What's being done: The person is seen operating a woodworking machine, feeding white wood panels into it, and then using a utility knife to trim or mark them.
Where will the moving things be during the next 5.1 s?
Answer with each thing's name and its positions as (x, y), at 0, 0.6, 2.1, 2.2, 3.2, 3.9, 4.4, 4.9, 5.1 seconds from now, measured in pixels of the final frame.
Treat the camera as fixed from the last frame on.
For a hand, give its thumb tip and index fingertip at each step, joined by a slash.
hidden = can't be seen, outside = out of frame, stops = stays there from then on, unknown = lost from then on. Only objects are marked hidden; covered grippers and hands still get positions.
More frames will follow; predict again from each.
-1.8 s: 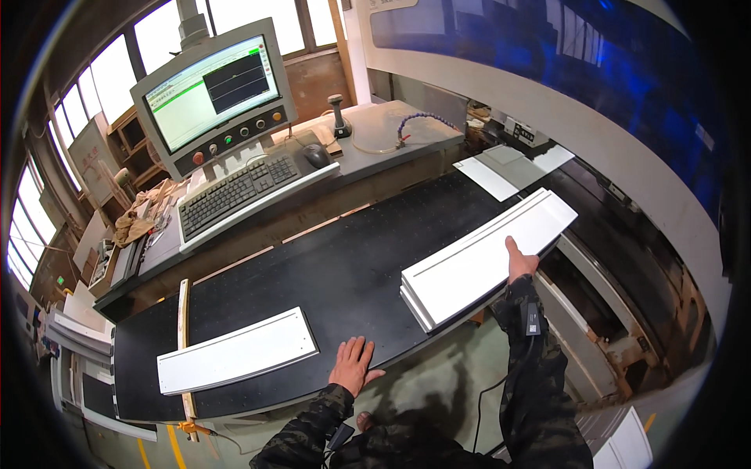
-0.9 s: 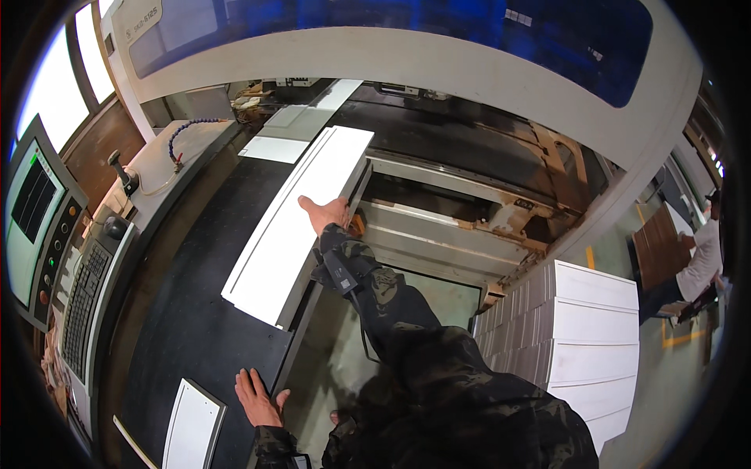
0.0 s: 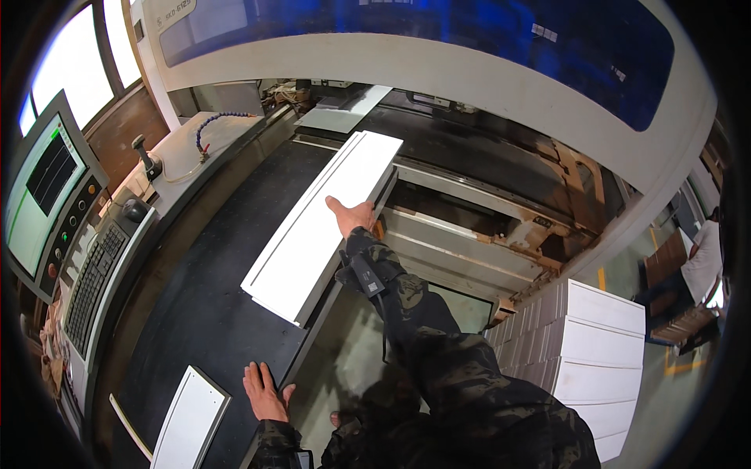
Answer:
white grooved wood panel: (322, 222) (323, 220) (323, 224) (324, 224) (332, 213) (342, 207) (326, 223) stops
right hand: (329, 201)/(365, 205) (330, 200)/(364, 204) (330, 200)/(364, 204) (330, 201)/(364, 206) (336, 190)/(356, 192) (341, 186)/(358, 187) (334, 198)/(351, 195) (336, 199)/(362, 203) (332, 200)/(363, 204)

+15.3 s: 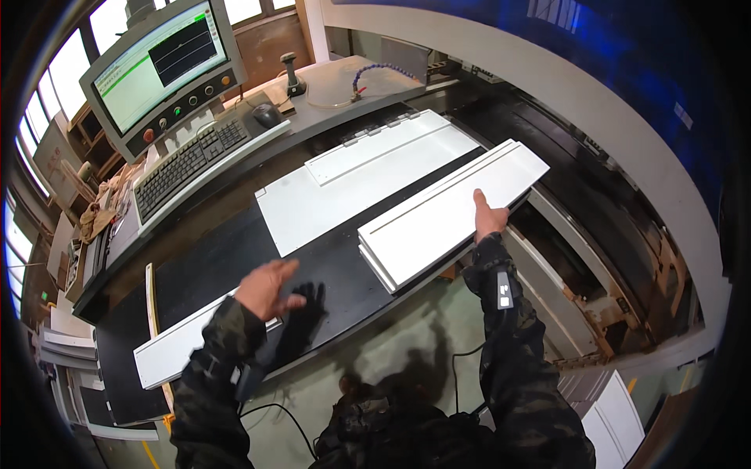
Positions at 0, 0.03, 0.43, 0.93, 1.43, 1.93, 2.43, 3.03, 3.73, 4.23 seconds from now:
white grooved wood panel: (378, 145) (378, 145) (363, 139) (375, 138) (311, 173) (230, 319) (231, 296) stops
white grooved wood panel: (456, 212) (459, 213) (460, 227) (467, 231) (462, 223) (475, 217) (479, 201) (405, 144) (395, 138) (392, 139)
left hand: (302, 303)/(295, 264) (299, 292)/(292, 253) (335, 190)/(320, 161) (348, 178)/(330, 153) (255, 239)/(236, 197) (181, 394)/(161, 358) (218, 303)/(213, 270) (369, 223)/(355, 197) (376, 202)/(362, 185) (376, 202)/(366, 186)
right hand: (476, 191)/(494, 204) (475, 190)/(492, 202) (476, 195)/(488, 191) (477, 194)/(487, 193) (483, 196)/(490, 195) (500, 195)/(499, 200) (510, 168)/(508, 169) (416, 142)/(423, 142) (399, 141)/(404, 151) (406, 133)/(407, 142)

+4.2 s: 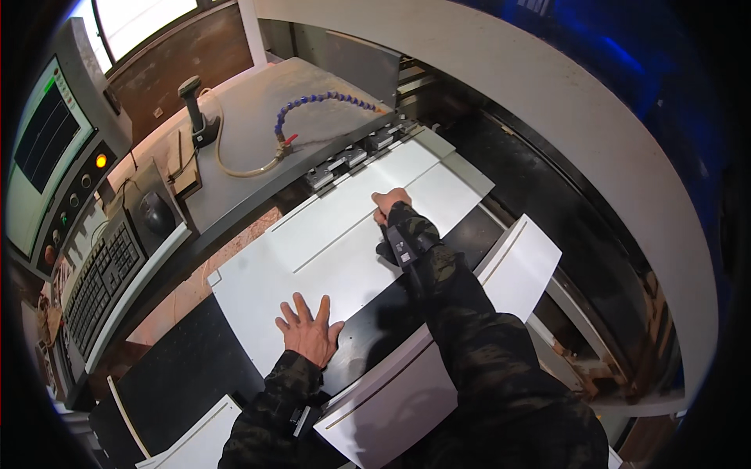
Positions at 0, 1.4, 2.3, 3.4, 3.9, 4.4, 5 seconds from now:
white grooved wood panel: (202, 439) (202, 439) (197, 425) (187, 452) stops
white grooved wood panel: (356, 206) (303, 243) (463, 206) stops
left hand: (340, 325)/(323, 299) (246, 444)/(225, 420) unknown
right hand: (376, 193)/(378, 211) (307, 202)/(320, 212) (241, 409)/(251, 384) unknown

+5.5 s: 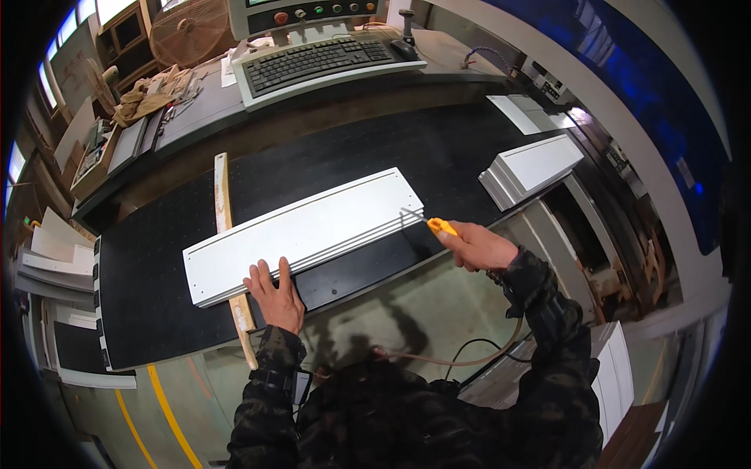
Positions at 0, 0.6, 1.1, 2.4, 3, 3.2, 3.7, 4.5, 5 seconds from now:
yellow air blow gun: (440, 226) (337, 305) (489, 252) (166, 359) (214, 298) (227, 321) (251, 341) stops
left hand: (287, 285)/(283, 261) (290, 289)/(287, 260) (281, 294)/(277, 261) (296, 293)/(287, 256) (280, 342)/(272, 318) (295, 385)/(296, 372) (307, 381)/(307, 375) (446, 278)/(450, 251) (437, 262)/(455, 237)
right hand: (441, 233)/(445, 242) (338, 322)/(331, 301) (485, 264)/(494, 257) (165, 376)/(164, 351) (200, 320)/(206, 320) (218, 340)/(224, 332) (308, 321)/(306, 305) (546, 248)/(548, 242) (559, 176)/(562, 185)

